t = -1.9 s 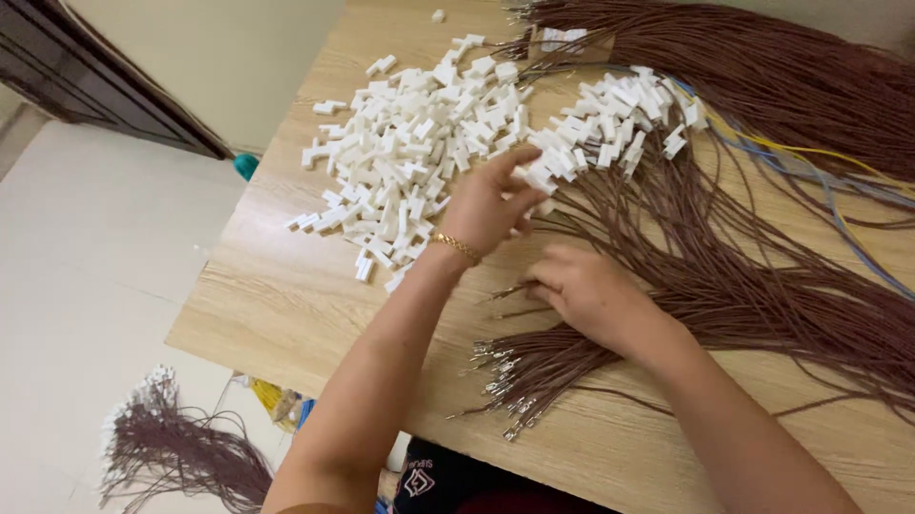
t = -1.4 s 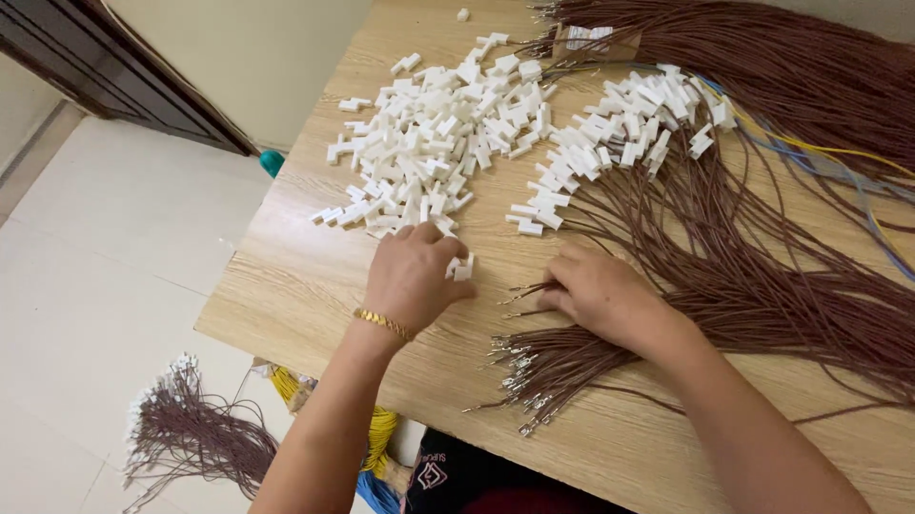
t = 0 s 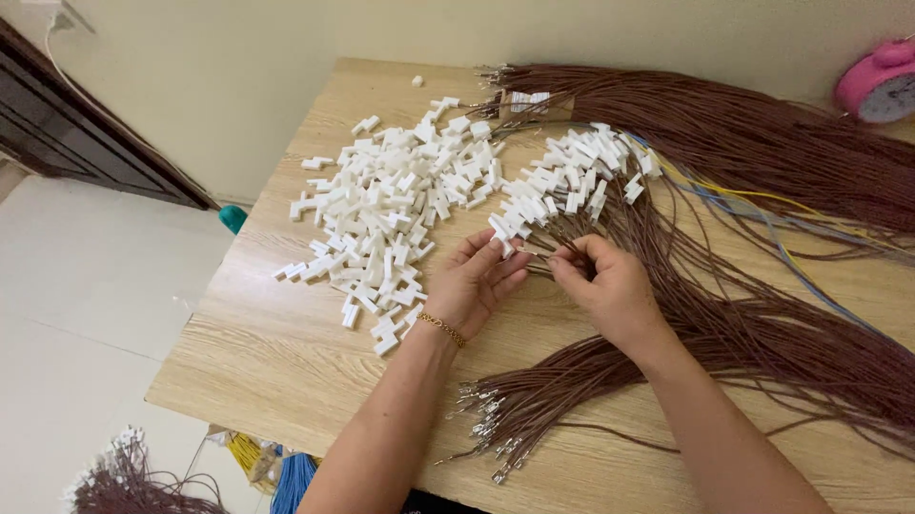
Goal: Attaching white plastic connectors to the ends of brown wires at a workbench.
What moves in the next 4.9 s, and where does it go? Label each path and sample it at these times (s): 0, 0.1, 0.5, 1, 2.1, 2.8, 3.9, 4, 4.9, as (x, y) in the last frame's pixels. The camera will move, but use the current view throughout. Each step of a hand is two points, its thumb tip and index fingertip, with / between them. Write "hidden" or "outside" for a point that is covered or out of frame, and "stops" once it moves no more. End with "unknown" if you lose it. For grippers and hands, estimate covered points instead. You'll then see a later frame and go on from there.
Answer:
white plastic connector: hidden hidden hidden hidden hidden (422, 306) (501, 256) (499, 258) (505, 266)
small bunch of brown wires: (575, 260) (574, 261) (577, 261) (571, 269) (561, 253) (548, 290) (570, 261) (570, 264) (566, 270)
left hand: (494, 242)/(496, 233) (495, 243)/(494, 235) (494, 243)/(497, 239) (500, 244)/(502, 236) (513, 249)/(508, 235) (424, 320)/(412, 306) (479, 243)/(499, 245) (479, 243)/(499, 248) (497, 249)/(509, 254)
right hand: (554, 265)/(560, 263) (553, 265)/(559, 262) (556, 267)/(563, 261) (552, 267)/(565, 261) (558, 259)/(557, 249) (523, 293)/(524, 283) (547, 267)/(550, 258) (548, 266)/(554, 255) (543, 272)/(554, 266)

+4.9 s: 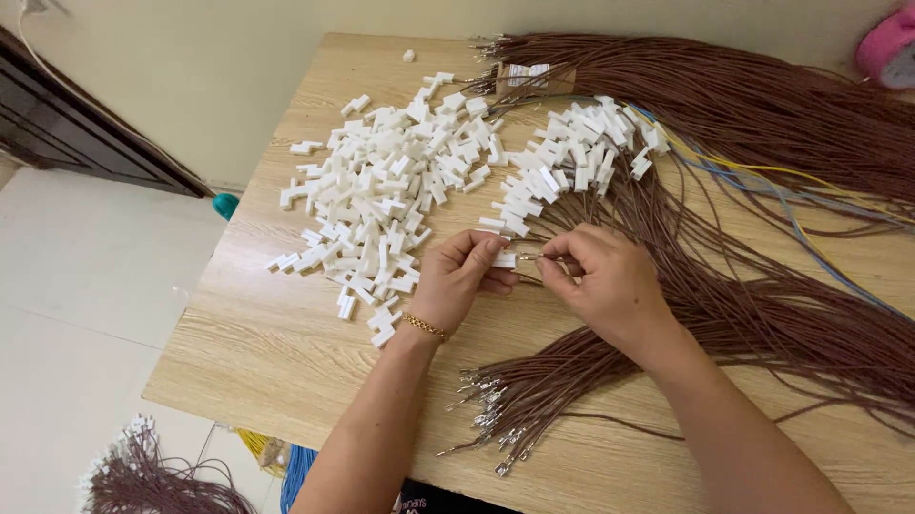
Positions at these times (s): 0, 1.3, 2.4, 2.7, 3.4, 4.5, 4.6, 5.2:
white plastic connector: (383, 336) (382, 330) (489, 238) (493, 242) (488, 250) (499, 260) (499, 260) (508, 201)
small bunch of brown wires: (565, 263) (575, 253) (572, 259) (565, 264) (561, 274) (554, 278) (555, 278) hidden
left hand: (492, 242)/(505, 246) (393, 336)/(381, 324) (482, 242)/(487, 233) (484, 242)/(491, 224) (481, 239)/(487, 243) (504, 249)/(502, 250) (503, 247)/(500, 251) (516, 204)/(493, 198)
right hand: (541, 266)/(552, 259) (548, 257)/(557, 247) (544, 263)/(550, 255) (540, 267)/(545, 261) (536, 279)/(549, 270) (533, 275)/(544, 271) (534, 271)/(545, 267) (529, 284)/(539, 269)

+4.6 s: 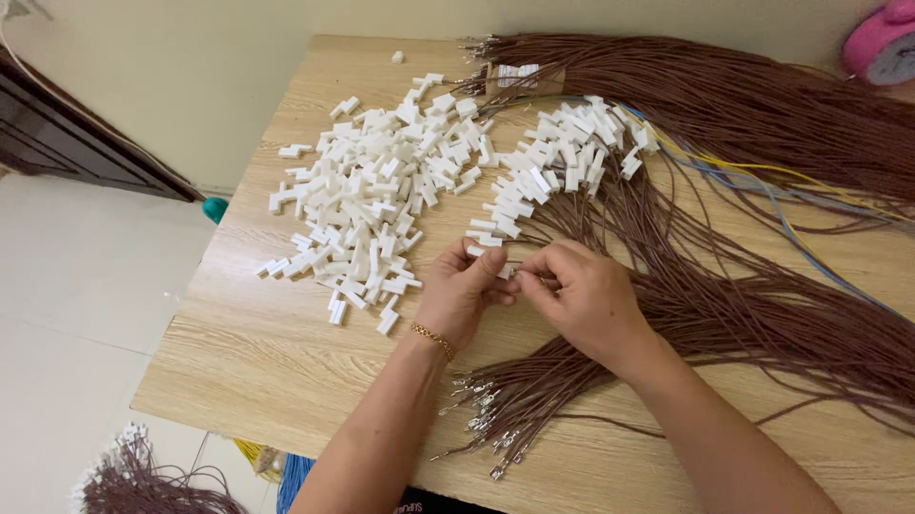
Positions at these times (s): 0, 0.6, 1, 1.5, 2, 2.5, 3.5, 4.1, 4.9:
white plastic connector: (490, 263) (499, 204) hidden hidden hidden hidden hidden hidden hidden
white plastic connector: (387, 321) hidden hidden hidden (385, 330) (430, 285) (489, 253) (491, 238) (495, 234)
handful of brown wires: hidden hidden (535, 383) (570, 283) (550, 273) (549, 256) (559, 252) (565, 260) (567, 269)
left hand: (495, 250)/(491, 254) (507, 207)/(484, 201) (429, 259)/(417, 235) (389, 347)/(372, 329) (392, 341)/(374, 330) (426, 312)/(426, 277) (509, 256)/(513, 254) (477, 236)/(494, 223) (485, 240)/(498, 224)
right hand: (525, 275)/(536, 270) (520, 288)/(530, 273) (509, 402)/(516, 371) (558, 296)/(553, 291) (536, 285)/(539, 277) (543, 260)/(537, 260) (535, 261)/(537, 262) (542, 267)/(543, 261) (540, 274)/(550, 271)

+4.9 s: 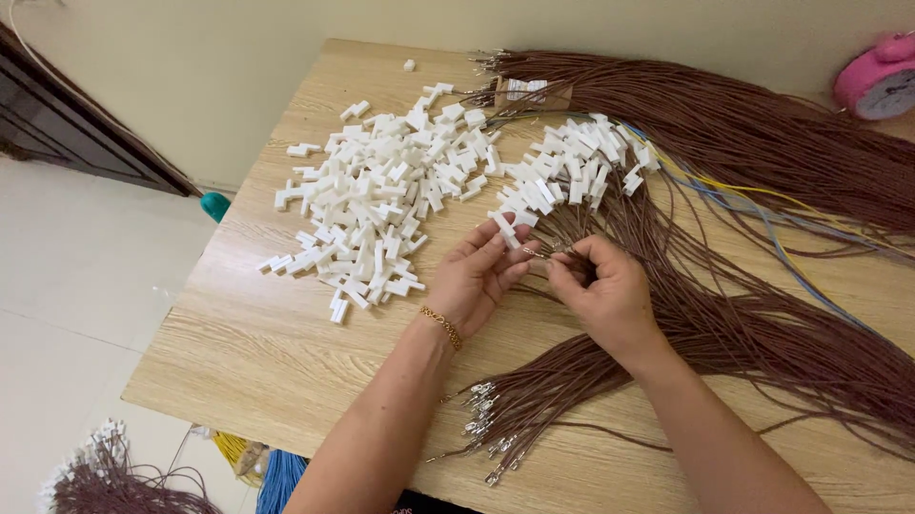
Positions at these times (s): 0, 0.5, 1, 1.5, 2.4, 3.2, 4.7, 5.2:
white plastic connector: (505, 230) (510, 236) (516, 240) (524, 247) hidden hidden hidden hidden
white plastic connector: hidden hidden hidden hidden hidden (404, 267) (514, 242) (524, 250)
handful of brown wires: (578, 264) (574, 264) (575, 266) (572, 267) (616, 223) (578, 253) (572, 268) (568, 268)
left hand: (497, 233)/(510, 219) (496, 232)/(505, 234) (506, 239)/(509, 235) (516, 244)/(518, 242) (478, 261)/(462, 223) (408, 274)/(406, 256) (502, 238)/(505, 236) (516, 246)/(517, 244)
right hand: (550, 268)/(560, 265) (549, 270)/(561, 269) (548, 267)/(563, 272) (546, 266)/(564, 266) (601, 223)/(596, 228) (555, 256)/(555, 249) (551, 268)/(568, 267) (545, 268)/(560, 261)

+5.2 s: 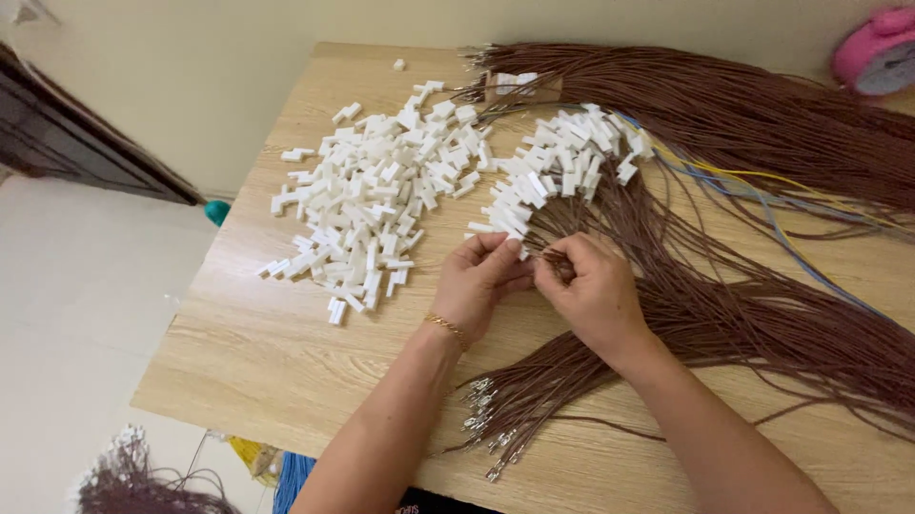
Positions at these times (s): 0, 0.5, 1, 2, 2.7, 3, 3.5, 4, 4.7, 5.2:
white plastic connector: hidden hidden hidden (507, 225) (500, 240) (498, 239) (504, 240) (509, 240) (519, 248) (540, 221)
handful of brown wires: (560, 264) (578, 229) (568, 248) (581, 240) (577, 252) (573, 255) (569, 256) (566, 260) (562, 260) (576, 229)
left hand: (509, 244)/(511, 242) (440, 249)/(435, 229) (411, 279)/(387, 276) (500, 243)/(500, 222) (501, 248)/(505, 229) (495, 241)/(508, 222) (498, 238)/(510, 216) (503, 243)/(506, 232) (509, 244)/(509, 242) (455, 246)/(456, 225)
right hand: (538, 265)/(552, 258) (563, 237)/(556, 235) (551, 245)/(559, 238) (562, 245)/(558, 236) (550, 254)/(555, 252) (547, 257)/(551, 257) (544, 262)/(550, 263) (544, 262)/(559, 261) (541, 261)/(550, 261) (568, 236)/(564, 229)

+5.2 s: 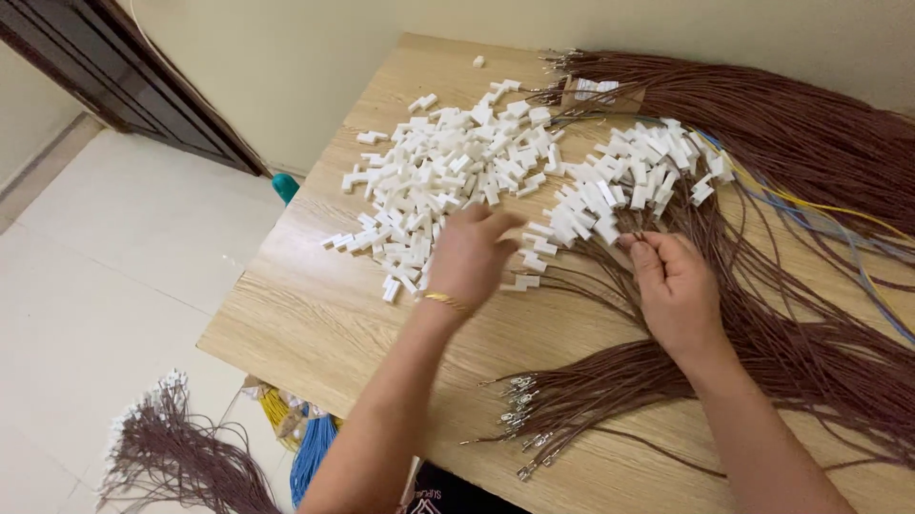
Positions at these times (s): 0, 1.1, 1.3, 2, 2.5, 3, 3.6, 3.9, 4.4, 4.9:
white plastic connector: hidden (561, 234) (561, 234) (571, 238) (574, 240) (584, 252) hidden hidden hidden hidden
white plastic connector: hidden hidden hidden hidden hidden hidden (509, 265) (506, 259) (533, 250) (564, 241)
handful of brown wires: (643, 243) (643, 270) (638, 272) (640, 275) (640, 276) (634, 281) (656, 238) (636, 259) (633, 271) (637, 274)
left hand: (516, 244)/(519, 223) (547, 217)/(566, 215) (543, 220)/(565, 218) (559, 233)/(572, 229) (562, 233)/(575, 231) (576, 244)/(580, 243) (487, 248)/(484, 227) (507, 267)/(498, 254) (535, 240)/(526, 212) (555, 244)/(568, 235)
right hand: (634, 249)/(629, 241) (615, 264)/(614, 260) (609, 267)/(614, 270) (614, 268)/(628, 265) (611, 272)/(626, 270) (607, 271)/(621, 270) (644, 237)/(636, 231) (618, 258)/(625, 248) (603, 269)/(602, 259) (611, 266)/(611, 263)

